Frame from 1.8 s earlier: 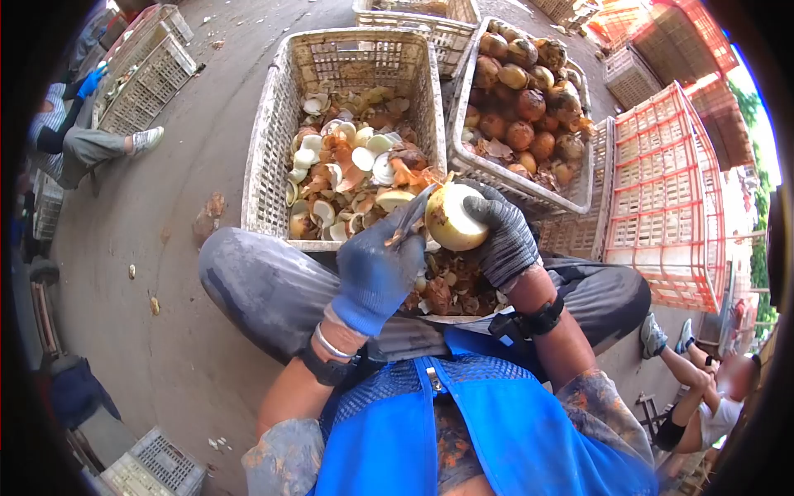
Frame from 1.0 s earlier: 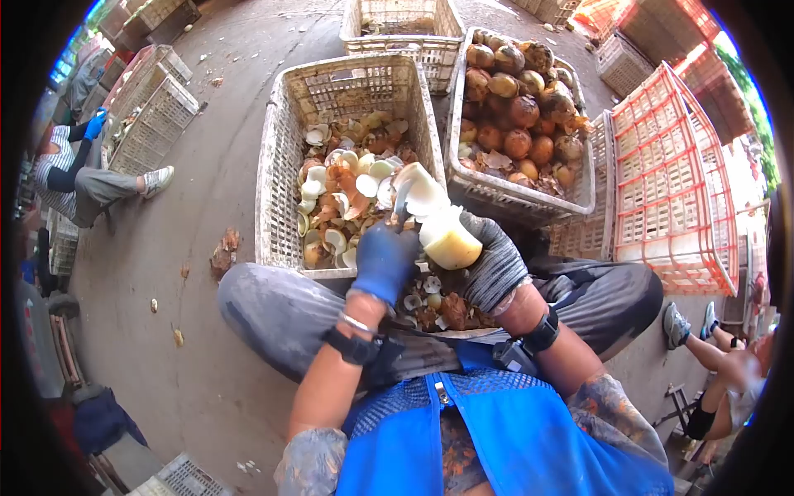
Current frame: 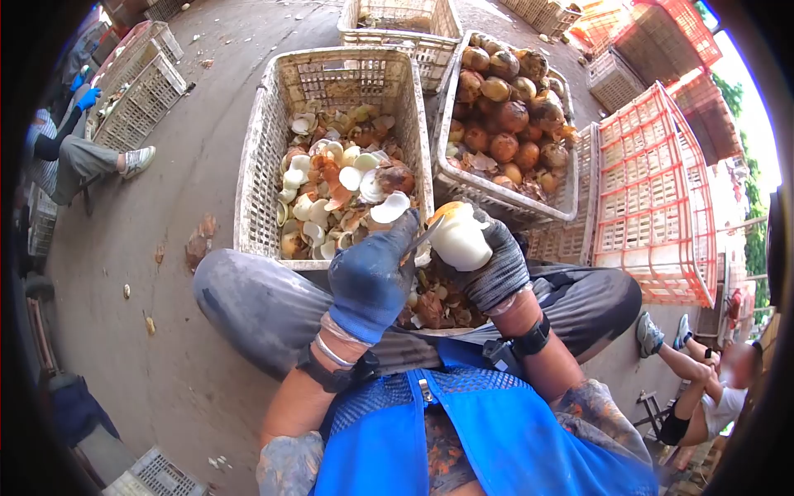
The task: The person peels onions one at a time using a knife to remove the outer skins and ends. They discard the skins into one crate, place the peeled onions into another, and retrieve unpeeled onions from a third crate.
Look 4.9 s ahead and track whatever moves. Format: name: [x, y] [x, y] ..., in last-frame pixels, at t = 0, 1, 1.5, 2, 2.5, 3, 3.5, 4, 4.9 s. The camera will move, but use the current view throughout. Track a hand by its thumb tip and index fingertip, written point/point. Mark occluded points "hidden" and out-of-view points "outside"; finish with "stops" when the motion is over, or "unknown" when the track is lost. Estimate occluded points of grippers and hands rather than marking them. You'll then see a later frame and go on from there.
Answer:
curved knife: [419, 241] [369, 197] [345, 179] [366, 197] [322, 199] [363, 161] [369, 155] [434, 214] [401, 219]
pale partly peeled onion: [460, 237] [430, 263] [438, 239] [427, 265] hidden hidden hidden hidden hidden
brown onion with pale patch: [504, 64] [504, 64] [504, 64] [504, 64] [504, 64] [503, 55] [510, 107] [470, 236] [488, 232]
left hand: [405, 250]/[412, 212] [397, 228]/[386, 199] [356, 186]/[341, 161] [371, 195]/[375, 174] [307, 227]/[305, 201] [358, 182]/[357, 162] [380, 184]/[368, 141] [435, 260]/[441, 211] [399, 247]/[404, 206]
right hand: [455, 247]/[452, 213] [437, 245]/[417, 221] [465, 220]/[428, 221] [442, 269]/[419, 208] [671, 174]/[693, 159] [500, 65]/[503, 50] [497, 110]/[507, 88] [469, 254]/[467, 192] [472, 270]/[502, 170]

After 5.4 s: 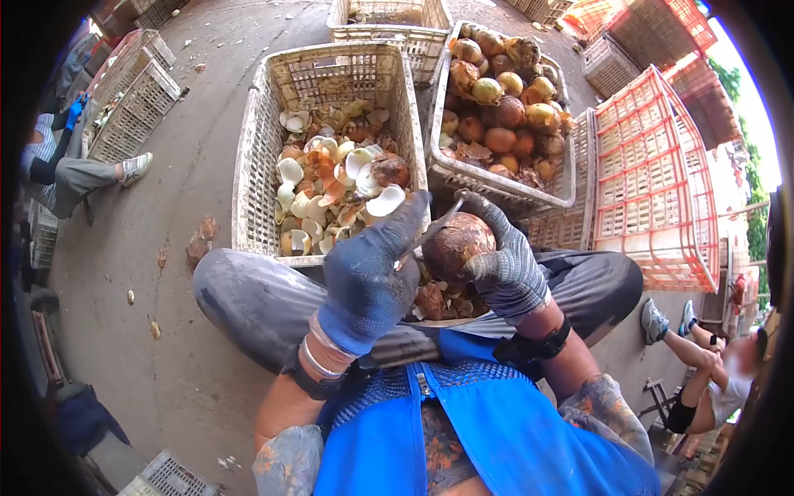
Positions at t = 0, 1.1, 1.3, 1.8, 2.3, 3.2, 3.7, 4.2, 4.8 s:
curved knife: [432, 231] [392, 219] [420, 232] [409, 213] [365, 184] [387, 211] [351, 166] [437, 225] [314, 141]
brown onion with pale patch: [458, 247] [465, 213] [457, 203] [465, 178] [451, 195] [428, 251] [440, 240] [437, 239] [451, 247]
left hand: [410, 254]/[437, 202] [381, 248]/[379, 222] [421, 263]/[424, 239] [417, 231]/[418, 202] [411, 214]/[420, 202] [395, 220]/[392, 193] [368, 183]/[355, 165] [418, 242]/[421, 191] [322, 168]/[312, 134]
right hand: [450, 274]/[458, 201] [462, 241]/[475, 178] [439, 227]/[467, 170] [463, 197]/[482, 150] [438, 208]/[465, 157] [442, 244]/[422, 207] [471, 218]/[437, 209] [454, 225]/[433, 212] [471, 242]/[446, 207]

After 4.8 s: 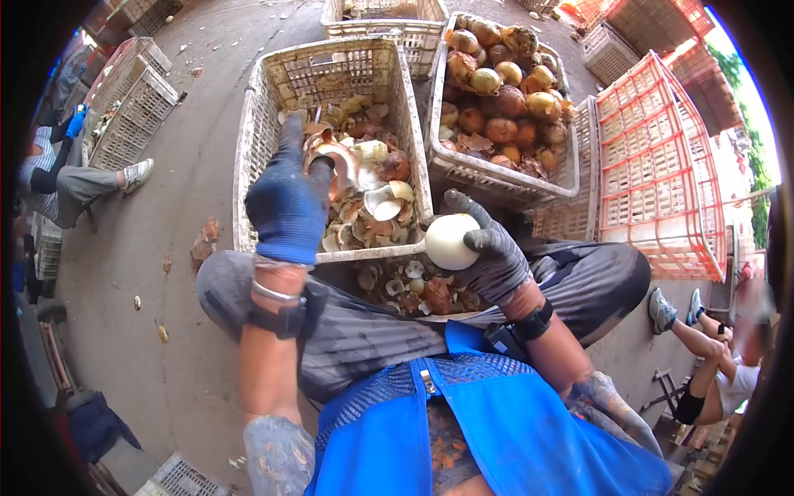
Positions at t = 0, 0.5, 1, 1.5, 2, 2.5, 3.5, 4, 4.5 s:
curved knife: [310, 139] [440, 224] [313, 186] [338, 203] [357, 168] [389, 167] [410, 231] [444, 233] [401, 201]
brown onion with pale patch: [453, 241] [479, 206] [510, 217] hidden hidden hidden hidden hidden hidden
small yellow-green onion: [485, 82] [485, 82] [485, 82] [485, 82] [477, 82] [449, 195] [461, 214] [446, 228] [476, 204]
left hand: [319, 166]/[308, 131] [440, 236]/[445, 193] [321, 205]/[311, 180] [339, 239]/[336, 206] [368, 199]/[355, 152] [416, 220]/[419, 180] [402, 243]/[402, 222] [405, 250]/[402, 193] [399, 239]/[400, 209]
right hand: [473, 235]/[447, 200] [498, 203]/[480, 170] [509, 227]/[525, 152] [556, 89]/[570, 67] [471, 84]/[479, 71] [451, 233]/[442, 160] [458, 249]/[463, 171] [427, 257]/[443, 193] [467, 233]/[481, 158]

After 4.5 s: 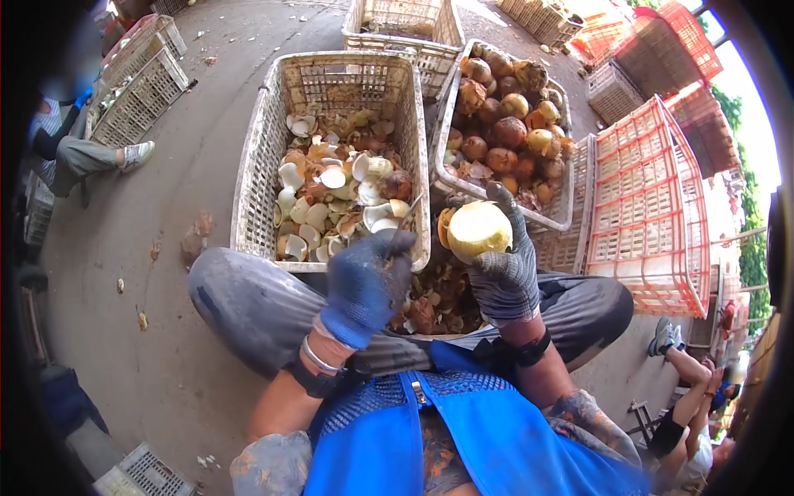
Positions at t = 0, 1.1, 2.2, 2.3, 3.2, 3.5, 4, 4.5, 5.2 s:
curved knife: [406, 221] [429, 277] [370, 224] [376, 221] [434, 264] [396, 231] [429, 219] [446, 237] [431, 267]
small yellow-green onion: [479, 232] [457, 265] [430, 257] [426, 256] [466, 248] [459, 259] [470, 249] [454, 249] [449, 265]
left hand: [399, 258]/[404, 228] [408, 279]/[422, 245] [408, 267]/[408, 263] [409, 266]/[409, 264] [431, 272]/[428, 252] [415, 253]/[412, 243] [448, 257]/[448, 247] [445, 258]/[442, 225] [406, 268]/[421, 241]
right hand: [469, 258]/[486, 189] [467, 259]/[440, 234] [425, 285]/[447, 223] [415, 279]/[427, 233] [461, 268]/[457, 218] [460, 264]/[449, 233] [447, 268]/[461, 219] [431, 279]/[450, 223] [431, 289]/[452, 219]

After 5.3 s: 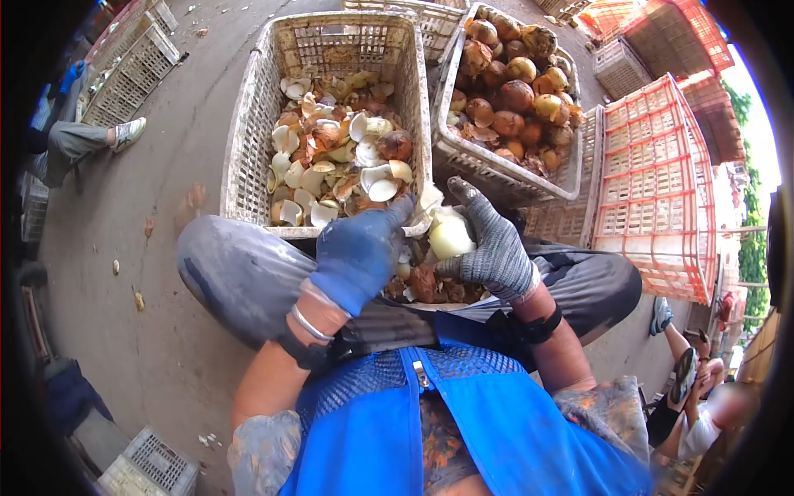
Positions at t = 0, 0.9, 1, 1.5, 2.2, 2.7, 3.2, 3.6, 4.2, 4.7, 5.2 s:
curved knife: [413, 229] [404, 198] [391, 176] [389, 160] [417, 199] [412, 174] [408, 225] [383, 188] [376, 139] [342, 200] [342, 180]
small yellow-green onion: [452, 236] [443, 243] [443, 236] [480, 215] [470, 199] [465, 198] [492, 178] [469, 191] [440, 207] [729, 178] hidden
left hand: [394, 234]/[406, 205] [421, 226]/[423, 213] [422, 214]/[427, 211] [395, 187]/[389, 177] [414, 214]/[412, 178] [434, 208]/[441, 168] [410, 228]/[419, 185] [410, 205]/[417, 190] [404, 169]/[402, 159] [328, 220]/[330, 188] [337, 204]/[331, 173]
right hand: [433, 264]/[457, 183] [434, 268]/[430, 187] [438, 256]/[434, 175] [478, 232]/[480, 189] [454, 209]/[480, 174] [437, 233]/[465, 159] [460, 200]/[501, 135] [451, 206]/[467, 161] [425, 227]/[450, 164] [705, 189]/[675, 137] [507, 101]/[517, 85]

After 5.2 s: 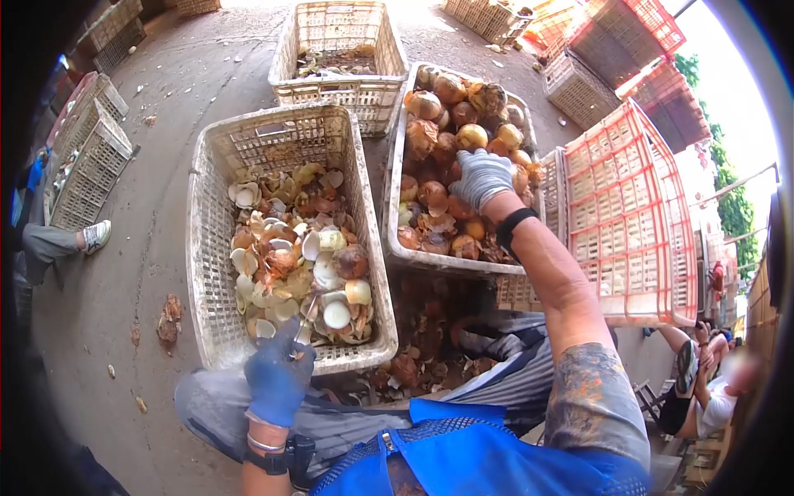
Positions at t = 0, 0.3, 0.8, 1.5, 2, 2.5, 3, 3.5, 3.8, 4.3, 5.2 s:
curved knife: [304, 325] [301, 321] [365, 346] [407, 362] [411, 353] [316, 313] [384, 399] [410, 389] [393, 376] [381, 376] [391, 366]
large reddish-brown onion: [465, 171] [463, 167] [399, 341] [413, 364] [404, 369] [425, 374] [430, 364] [434, 365] [424, 380] [415, 394] [388, 378]
left hand: [305, 349]/[293, 321] [303, 342]/[292, 313] [388, 357]/[360, 301] [364, 372]/[361, 331] [360, 364]/[356, 324] [308, 349]/[296, 314] [384, 392]/[398, 364] [368, 402]/[386, 368] [370, 375]/[378, 343] [384, 392]/[384, 345] [353, 380]/[340, 341]
right hand: [459, 186]/[468, 164] [464, 170]/[471, 158] [460, 317]/[404, 286] [402, 373]/[419, 301] [393, 381]/[412, 302] [450, 376]/[441, 289] [413, 382]/[417, 340] [417, 384]/[420, 337] [451, 364]/[408, 331] [444, 375]/[399, 343] [386, 391]/[390, 309]

